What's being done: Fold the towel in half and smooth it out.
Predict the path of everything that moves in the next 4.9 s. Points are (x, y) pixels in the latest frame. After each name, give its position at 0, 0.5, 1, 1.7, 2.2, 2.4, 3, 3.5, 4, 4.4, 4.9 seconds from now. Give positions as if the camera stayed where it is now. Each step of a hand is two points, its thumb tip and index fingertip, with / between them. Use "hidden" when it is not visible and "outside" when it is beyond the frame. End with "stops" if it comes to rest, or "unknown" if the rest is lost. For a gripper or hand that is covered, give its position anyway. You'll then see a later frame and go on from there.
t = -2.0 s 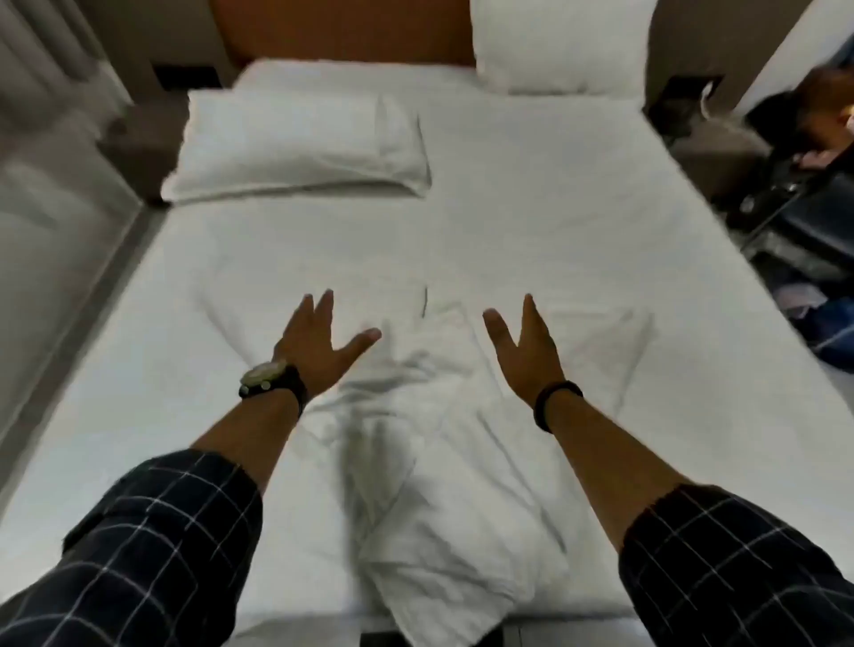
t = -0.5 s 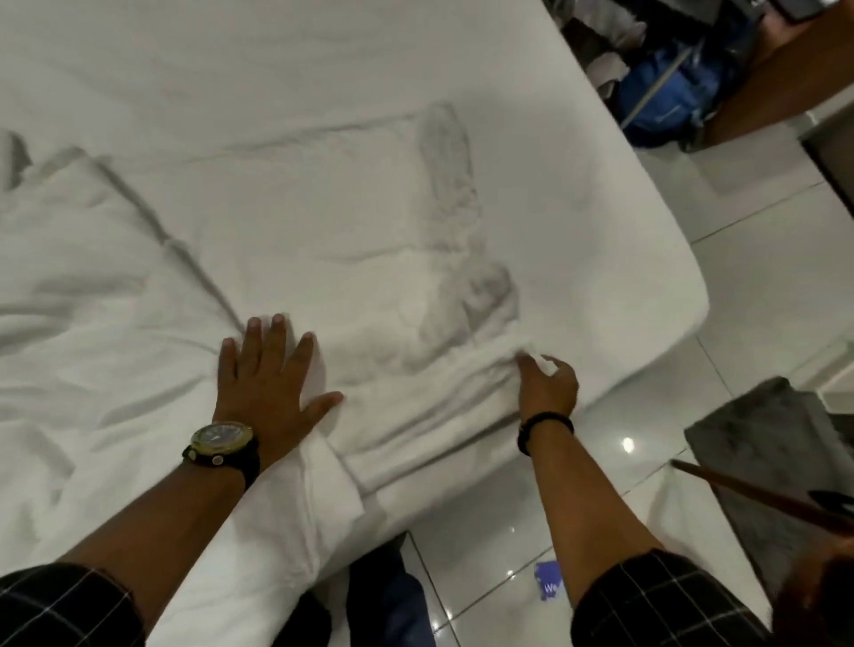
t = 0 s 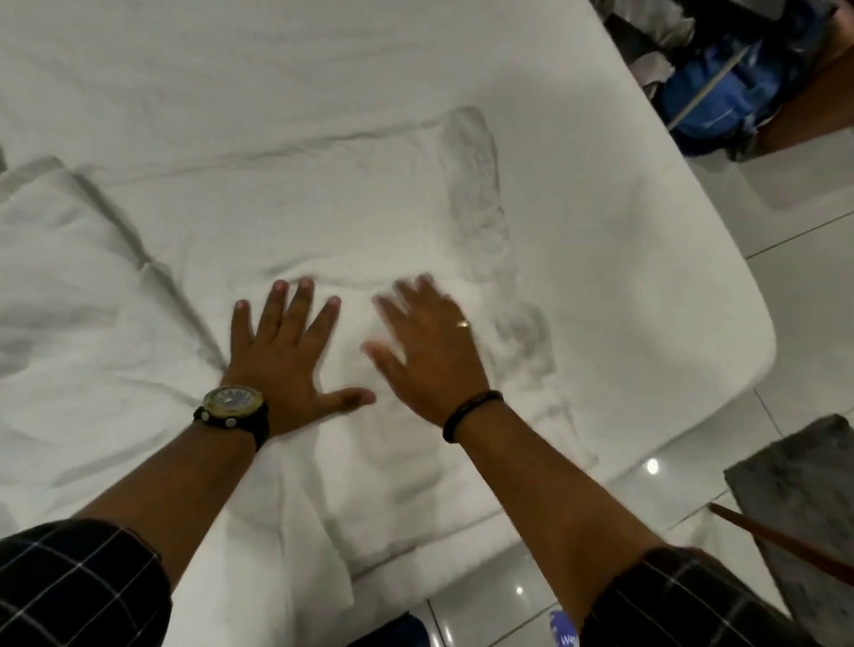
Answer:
white towel: (200, 367) (193, 370) (195, 366) (197, 375) (173, 405) (116, 437) (61, 484) (12, 502) (210, 423) (246, 379) (229, 371)
left hand: (370, 389)/(328, 292) (332, 331)/(291, 240) (316, 268)/(257, 181) (379, 368)/(332, 300) (404, 488)/(368, 391) (362, 476)/(336, 402) outside outside (65, 188)/(36, 202) (378, 289)/(331, 225) (349, 356)/(305, 290)
right hand: (376, 341)/(391, 298) (410, 284)/(430, 237) (397, 176)/(436, 139) (442, 366)/(453, 323) (501, 433)/(531, 384) (405, 470)/(447, 404) outside/(27, 608) (167, 518)/(158, 524) (427, 344)/(440, 362) (552, 315)/(549, 331) (405, 328)/(421, 276)

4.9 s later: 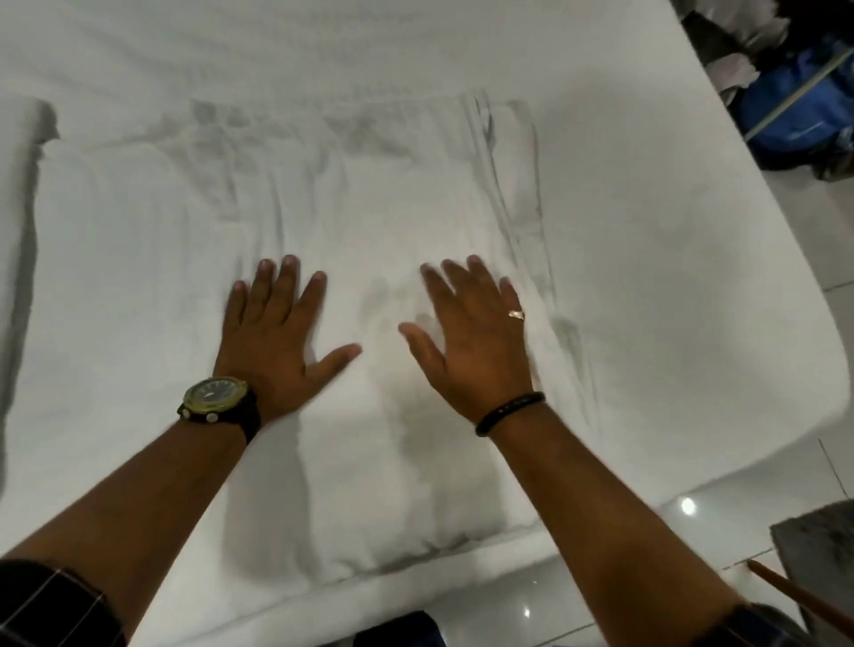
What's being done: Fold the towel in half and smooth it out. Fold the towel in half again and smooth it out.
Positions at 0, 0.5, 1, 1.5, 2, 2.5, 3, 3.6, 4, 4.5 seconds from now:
white towel: (227, 347) (226, 343) (239, 304) (230, 326) (204, 360) (147, 365) (48, 413) (51, 356) (53, 328) outside
left hand: (352, 346)/(317, 275) (271, 256)/(229, 191) (244, 197)/(175, 128) (213, 205)/(169, 153) (184, 345)/(127, 295) (219, 501)/(174, 437) (5, 533)/outside outside (23, 152)/outside outside
right hand: (411, 323)/(435, 270) (279, 236)/(289, 184) (361, 140)/(377, 107) (371, 171)/(417, 132) (454, 276)/(503, 241) (465, 462)/(532, 420) (157, 457)/(217, 412) outside outside outside

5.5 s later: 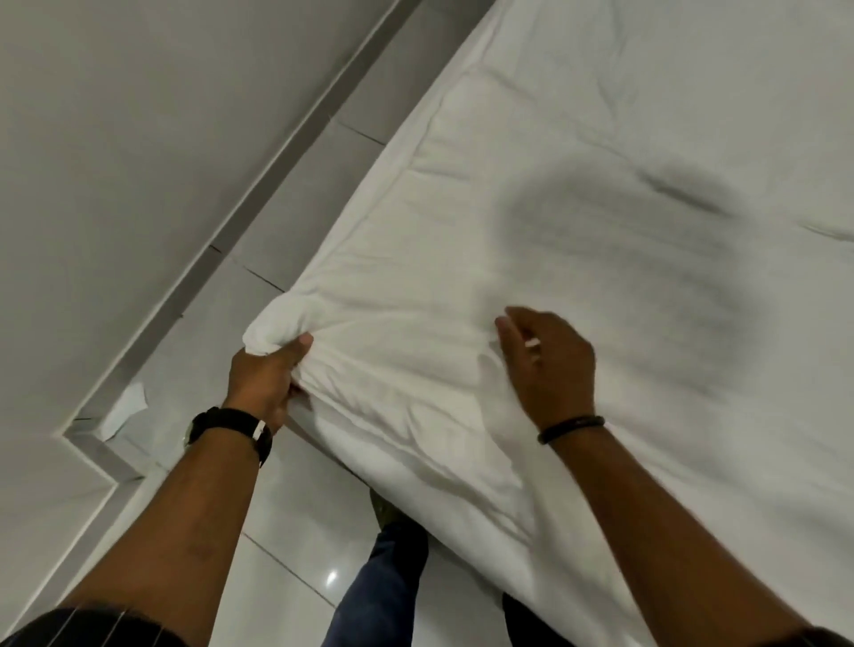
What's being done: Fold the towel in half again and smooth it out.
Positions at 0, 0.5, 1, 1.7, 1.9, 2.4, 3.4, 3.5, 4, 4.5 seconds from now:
white towel: (600, 387) (576, 348) (535, 299) (560, 293) (601, 320) (740, 396) (681, 408) (677, 422) (682, 419) (573, 350)
left hand: (314, 341)/(298, 329) (439, 336)/(423, 276) (440, 247)/(416, 192) (453, 240)/(421, 187) (556, 260)/(545, 209) (720, 308)/(710, 240) (480, 423)/(465, 345) (530, 464)/(541, 386) (420, 413)/(419, 336) (383, 331)/(418, 285)
right hand: (506, 316)/(511, 306) (468, 255)/(486, 210) (460, 160)/(472, 114) (573, 129)/(602, 88) (634, 236)/(654, 196) outside (731, 561)/(830, 565) (619, 497)/(700, 468) (649, 538)/(736, 535) (470, 377)/(542, 400)

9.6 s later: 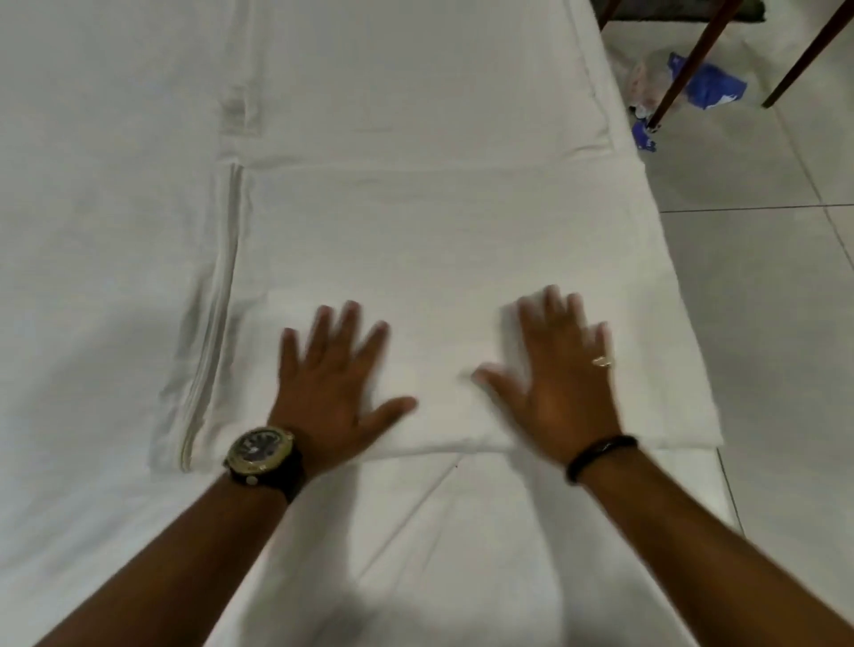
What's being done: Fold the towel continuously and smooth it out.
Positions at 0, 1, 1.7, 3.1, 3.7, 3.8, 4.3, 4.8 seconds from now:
white towel: (434, 207) (417, 214) (433, 485) (443, 276) (428, 285) (428, 279) (425, 301) (421, 555)
left hand: (406, 396)/(373, 319) (269, 440)/(310, 378) outside (384, 354)/(353, 288) (365, 424)/(321, 336) (359, 484)/(323, 376) (263, 466)/(286, 400) outside
right hand: (484, 364)/(526, 309) (600, 452)/(569, 394) outside (465, 338)/(484, 289) (550, 404)/(641, 366) (498, 475)/(570, 390) (584, 464)/(570, 410) outside

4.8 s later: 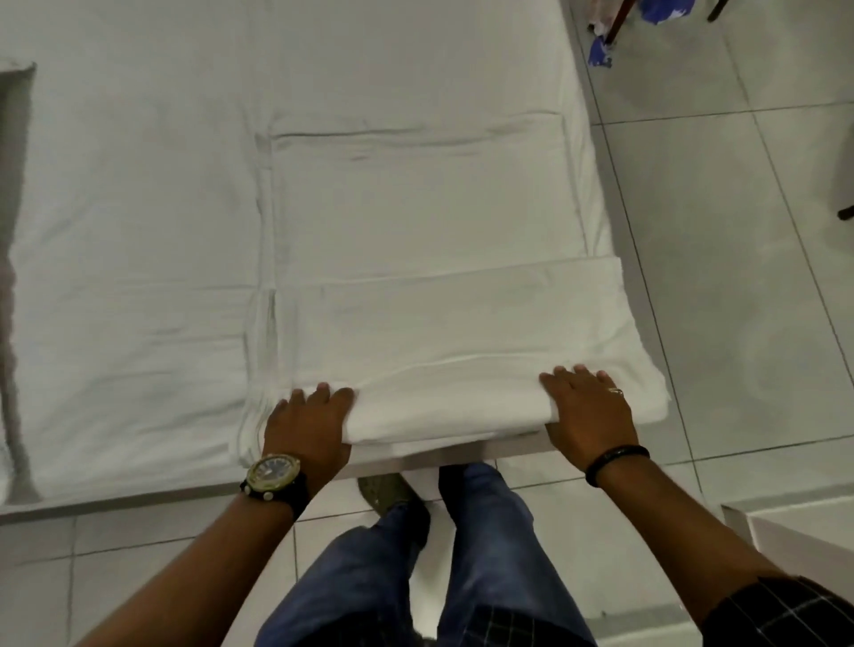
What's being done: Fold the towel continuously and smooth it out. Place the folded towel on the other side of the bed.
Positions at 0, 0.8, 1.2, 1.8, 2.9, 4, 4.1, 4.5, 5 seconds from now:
white towel: (434, 280) (441, 165) (437, 168) (437, 174) (432, 217) (424, 250) (425, 251) (394, 274) outside
left hand: (341, 436)/(347, 389) (367, 190)/(337, 158) (411, 138)/(379, 97) (398, 194)/(373, 162) (374, 187)/(355, 191) (374, 209)/(337, 246) (375, 218)/(363, 244) (326, 266)/(324, 253) outside
right hand: (553, 421)/(547, 380) (429, 160)/(442, 120) (471, 111)/(500, 79) (493, 189)/(516, 155) (470, 171)/(478, 195) (464, 174)/(484, 182) (465, 185)/(475, 201) (439, 216)/(441, 223) outside/(5, 350)

